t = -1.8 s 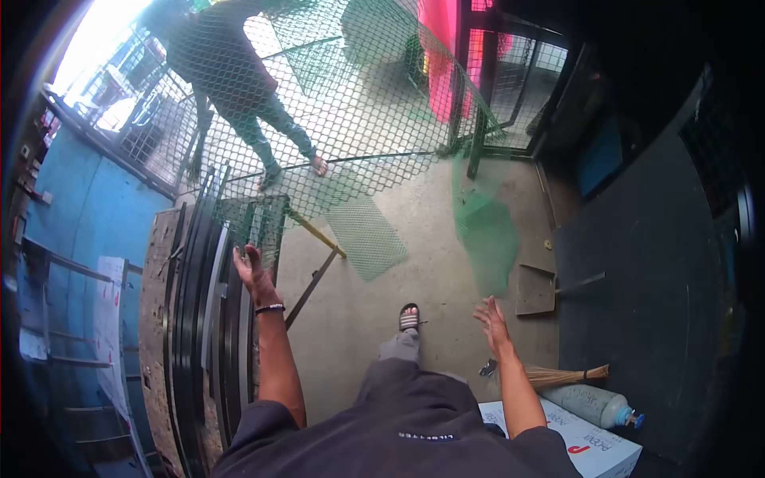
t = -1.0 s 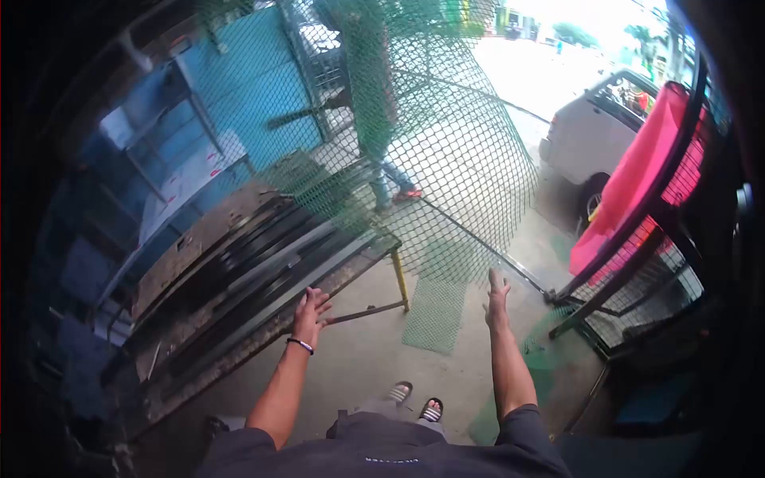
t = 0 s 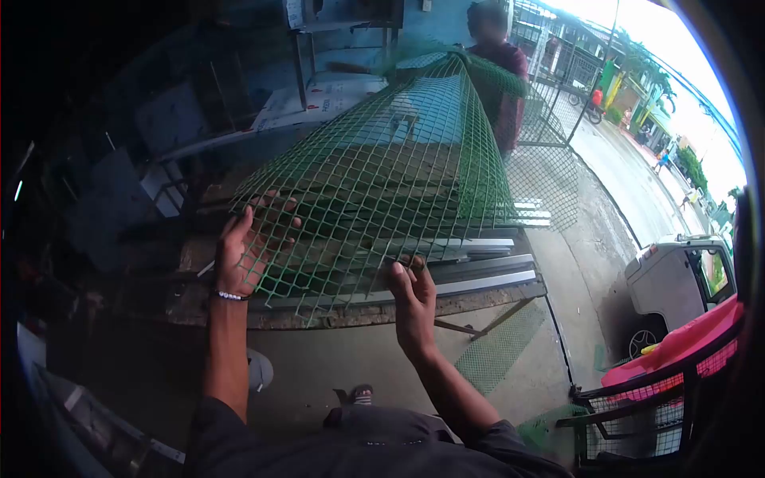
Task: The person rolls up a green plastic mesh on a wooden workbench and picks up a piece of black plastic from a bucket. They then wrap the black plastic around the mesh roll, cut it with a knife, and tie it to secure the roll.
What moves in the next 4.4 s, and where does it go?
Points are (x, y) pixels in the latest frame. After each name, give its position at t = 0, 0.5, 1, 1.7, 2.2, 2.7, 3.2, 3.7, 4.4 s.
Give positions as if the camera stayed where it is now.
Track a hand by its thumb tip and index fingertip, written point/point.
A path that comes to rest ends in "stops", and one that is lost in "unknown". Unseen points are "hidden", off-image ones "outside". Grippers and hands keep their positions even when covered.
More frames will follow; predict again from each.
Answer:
large green plastic mesh roll: (382, 191) (336, 195) (330, 215) (258, 222) (278, 256) (309, 259) (278, 236) (271, 236) (248, 228)
left hand: (245, 204)/(272, 194) (187, 178)/(212, 171) (109, 228)/(132, 219) (140, 300)/(131, 247) (223, 317)/(213, 292) (284, 297)/(267, 282) (314, 301)/(312, 284) (179, 279)/(159, 249) (188, 217)/(175, 212)
right hand: (399, 265)/(393, 261) (531, 217)/(495, 213) (522, 237)/(527, 229) (444, 333)/(451, 343) (491, 421)/(500, 421) (488, 410)/(514, 414) (319, 337)/(328, 299) (345, 336)/(349, 310) (334, 346)/(352, 329)

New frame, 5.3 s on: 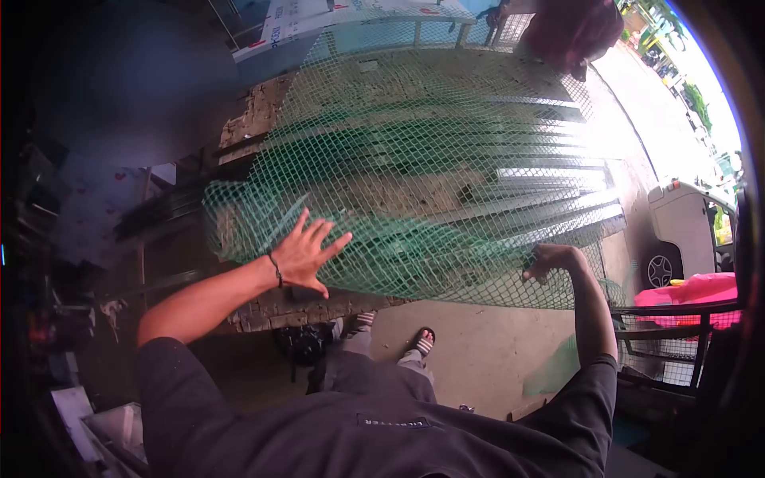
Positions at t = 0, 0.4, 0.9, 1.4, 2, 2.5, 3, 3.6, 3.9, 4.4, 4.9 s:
large green plastic mesh roll: (406, 239) (413, 240) (402, 232) (405, 217) (448, 207) (437, 212) (459, 207) (478, 179) (434, 158) (406, 139) (414, 113)
left hand: (326, 292)/(348, 230) (333, 268)/(354, 224) (334, 219)/(339, 215) (343, 243)/(365, 176) (351, 212)/(356, 165) (346, 197)/(348, 166) (347, 182)/(342, 179) (395, 184)/(393, 138) (392, 195)/(391, 133) (382, 135)/(378, 110) (393, 157)/(403, 101)
right hand: (526, 280)/(529, 274) (526, 272)/(527, 246) (525, 282)/(518, 252) (524, 249)/(525, 247) (511, 223)/(504, 221) (506, 210)/(498, 223) (515, 256)/(537, 197) (535, 207)/(526, 166) (519, 169)/(505, 139) (475, 173)/(475, 120) (472, 124)/(458, 90)

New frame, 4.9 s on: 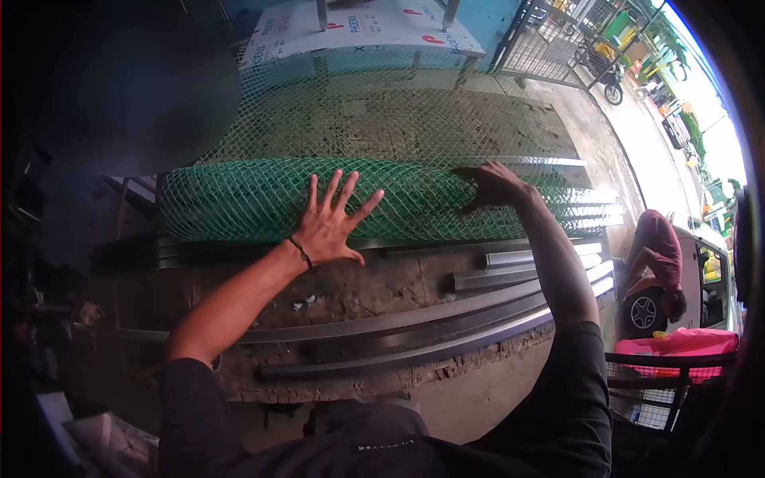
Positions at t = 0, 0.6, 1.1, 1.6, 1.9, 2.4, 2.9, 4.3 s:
large green plastic mesh roll: (394, 201) (393, 160) (376, 139) (356, 143) (343, 128) (316, 149) (317, 163) (327, 148)
left hand: (364, 258)/(381, 191) (357, 174)/(358, 126) (337, 133)/(343, 103) (340, 124)/(333, 114) (327, 149)/(321, 102) (305, 184)/(301, 129) (312, 179)/(310, 133) (312, 169)/(310, 122)
right hand: (464, 216)/(453, 166) (452, 174)/(456, 186) (419, 146)/(451, 166) (384, 162)/(357, 128) (373, 143)/(352, 109) (351, 141)/(336, 118) (352, 139)/(341, 129) (354, 158)/(341, 107)

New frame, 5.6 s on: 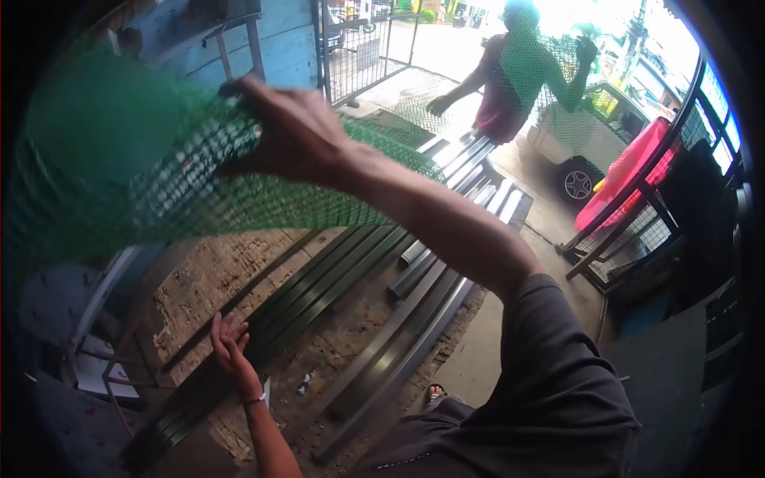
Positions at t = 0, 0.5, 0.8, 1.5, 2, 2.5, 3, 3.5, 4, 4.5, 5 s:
large green plastic mesh roll: (221, 167) (501, 108) (585, 125) (606, 141) (577, 151) (568, 142) (537, 187) (501, 244) (499, 259) (502, 255) (514, 249)
left hand: (220, 334)/(217, 313) (318, 286)/(304, 271) (380, 282)/(359, 275) (407, 325)/(392, 322) (393, 344)/(394, 345) (412, 330)/(410, 331) (413, 345)/(410, 346) (406, 362)/(404, 362) (396, 375)/(397, 377) (401, 369)/(400, 372) (409, 355)/(407, 358)
right hand: (220, 176)/(227, 94) (563, 32)/(566, 13) (656, 99)/(652, 85) (654, 162)/(657, 149) (608, 183)/(617, 161) (607, 207)/(622, 183) (581, 251)/(592, 224) (552, 286)/(562, 257) (554, 303)/(564, 276) (559, 309)/(570, 284) (564, 311)/(575, 289)

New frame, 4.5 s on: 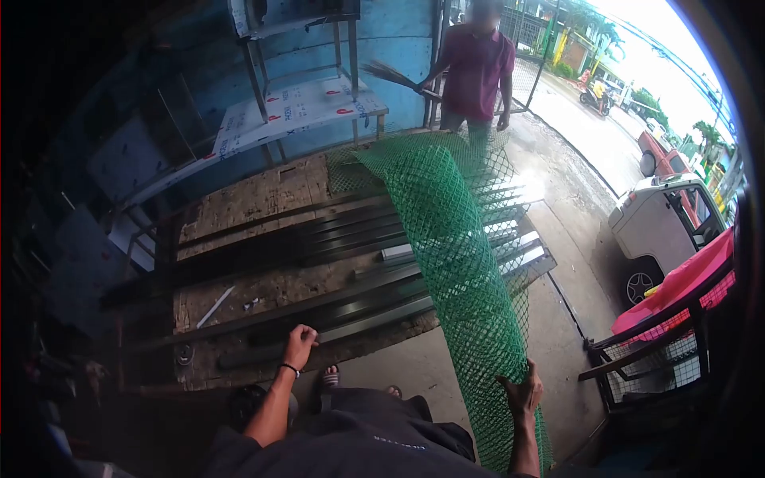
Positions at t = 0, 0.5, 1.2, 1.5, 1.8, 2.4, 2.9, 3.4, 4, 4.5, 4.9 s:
large green plastic mesh roll: (464, 287) (482, 289) (482, 287) (432, 242) (358, 208) (323, 229) (352, 246) (408, 238) (418, 246) (406, 251) (399, 253)
small green mesh offcut: (380, 159) (380, 159) (380, 159) (380, 159) (380, 159) (380, 159) (380, 159) (380, 159) (432, 142) (435, 139) (413, 118)
left hand: (314, 331)/(314, 334) (324, 322)/(325, 326) (335, 298)/(338, 302) (350, 261)/(340, 246) (371, 266)/(389, 206) (295, 242)/(292, 206) (314, 267)/(303, 235) (371, 263)/(358, 235) (378, 274)/(365, 241) (381, 277)/(364, 246) (378, 280)/(365, 247)
right hand: (499, 379)/(527, 359) (505, 384)/(533, 368) (504, 373)/(530, 357) (483, 326)/(511, 301) (407, 260)/(425, 223) (299, 242)/(308, 213) (315, 262)/(313, 231) (382, 246)/(380, 224) (424, 174)/(424, 163) (412, 122)/(408, 121) (428, 23)/(429, 19)

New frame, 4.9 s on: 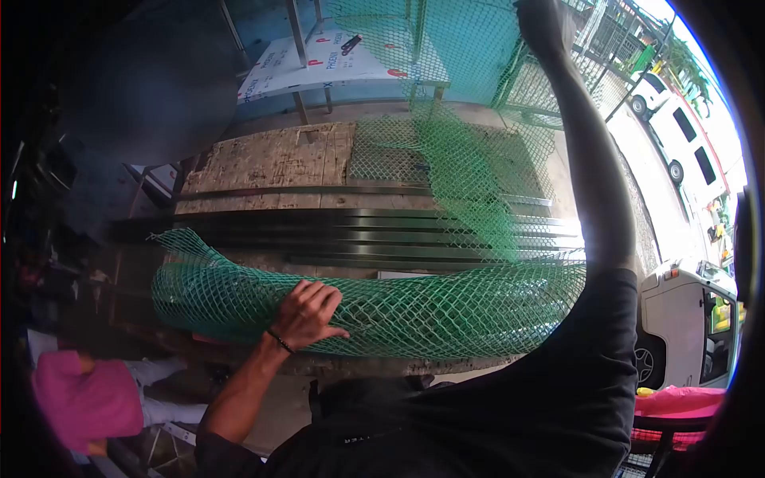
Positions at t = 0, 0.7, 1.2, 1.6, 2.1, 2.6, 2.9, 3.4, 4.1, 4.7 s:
large green plastic mesh roll: (377, 313) (363, 315) (361, 317) (352, 318) (350, 318) (350, 318) (350, 319) (344, 317) stops
small green mesh offcut: (460, 125) (495, 142) (486, 148) (465, 145) (430, 155) (410, 189) (424, 199) (424, 203) (420, 192) (412, 191)

